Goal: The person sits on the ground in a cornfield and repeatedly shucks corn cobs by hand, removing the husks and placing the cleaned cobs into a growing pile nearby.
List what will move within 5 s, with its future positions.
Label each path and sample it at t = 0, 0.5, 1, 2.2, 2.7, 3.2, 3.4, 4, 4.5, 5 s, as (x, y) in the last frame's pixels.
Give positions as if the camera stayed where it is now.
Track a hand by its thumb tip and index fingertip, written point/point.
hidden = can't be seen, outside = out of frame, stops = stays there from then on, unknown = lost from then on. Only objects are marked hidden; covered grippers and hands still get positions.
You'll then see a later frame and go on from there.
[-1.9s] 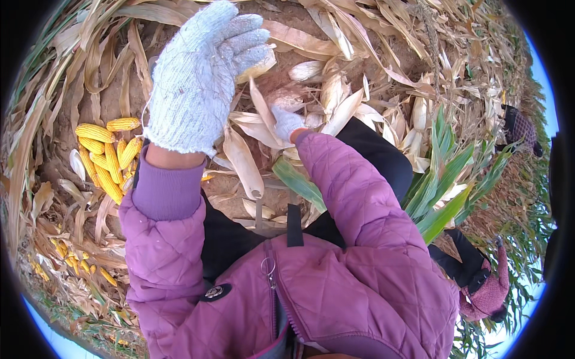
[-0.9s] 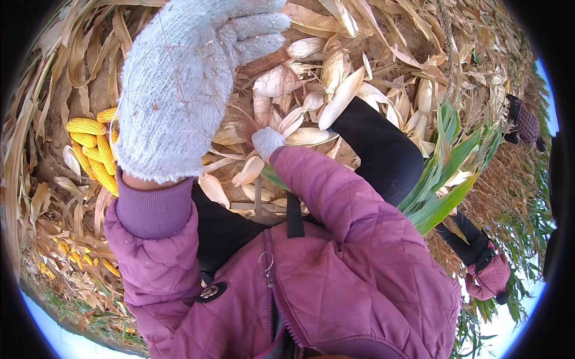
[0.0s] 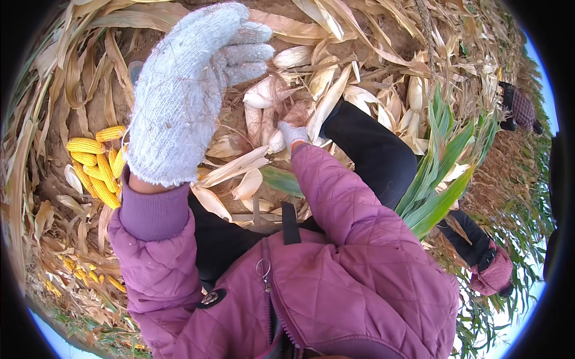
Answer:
ear of corn: (286, 131) (291, 273) (303, 310) (225, 267) (189, 198) (292, 273) (293, 275) (331, 293) (315, 287) (320, 313)
pale corn husk bundle: hidden hidden hidden hidden hidden hidden hidden hidden (309, 126) (309, 101)
left hand: (205, 24)/(248, 9) (216, 44)/(209, 32) (253, 117)/(238, 86) (125, 124)/(137, 86) (112, 128)/(123, 85) (201, 125)/(209, 88) (205, 122)/(213, 92) (301, 172)/(238, 126) (294, 186)/(231, 136) (257, 197)/(268, 167)
right hand: (280, 122)/(296, 127) (239, 150)/(248, 131) (271, 139)/(280, 103) (342, 116)/(318, 124) (297, 160)/(307, 124) (273, 173)/(263, 139) (276, 163)/(273, 130) (313, 142)/(309, 116) (339, 121)/(315, 110) (360, 99)/(337, 79)

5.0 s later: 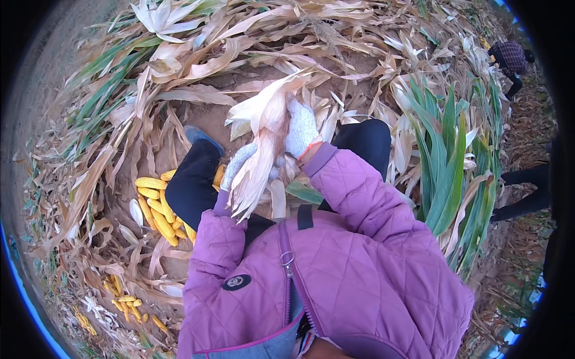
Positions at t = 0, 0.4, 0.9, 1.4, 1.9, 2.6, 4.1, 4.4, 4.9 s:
ear of corn: (258, 163) (263, 151) (247, 105) (243, 92) (229, 89) (263, 99) hidden hidden (275, 121)
pale corn husk bundle: (268, 103) (274, 59) (229, 38) (233, 28) (194, 51) (281, 27) (252, 89) (250, 93) (267, 43)
left hand: (253, 160)/(262, 150) (258, 144)/(261, 122) (238, 86)/(240, 79) (242, 74)/(242, 72) (212, 79)/(221, 75) (262, 82)/(269, 88) (256, 84)/(259, 83) (260, 82)/(263, 81) (280, 90)/(276, 85)
right hand: (291, 91)/(278, 89) (316, 52)/(310, 52) (261, 103)/(268, 94) (280, 38)/(270, 41) (255, 93)/(251, 86) (320, 37)/(315, 36) (304, 48)/(304, 39) (262, 95)/(262, 72) (276, 77)/(275, 70)

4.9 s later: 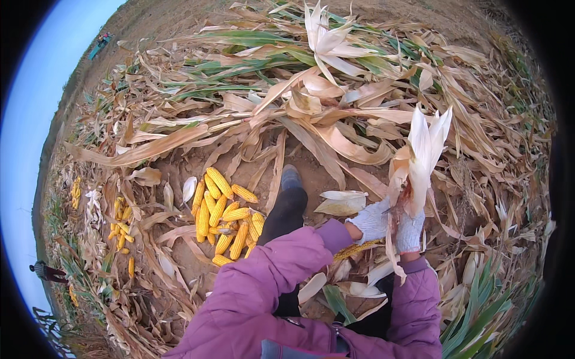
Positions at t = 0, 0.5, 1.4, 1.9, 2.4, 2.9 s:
ear of corn: (368, 242) (378, 233) (385, 234) (390, 248) (394, 220) (408, 207)
pale corn husk bundle: (417, 163) (438, 162) (448, 158) (463, 165) (483, 272) (483, 272)
left hand: (395, 223)/(395, 210) (400, 240)/(400, 214) (387, 251)/(399, 212) (397, 250)/(398, 244) (403, 227)/(401, 202) (389, 217)/(389, 211)
right hand: (400, 202)/(404, 192) (416, 203)/(417, 194) (436, 187)/(425, 186) (455, 187)/(446, 181) (419, 194)/(410, 188) (439, 189)/(428, 188)

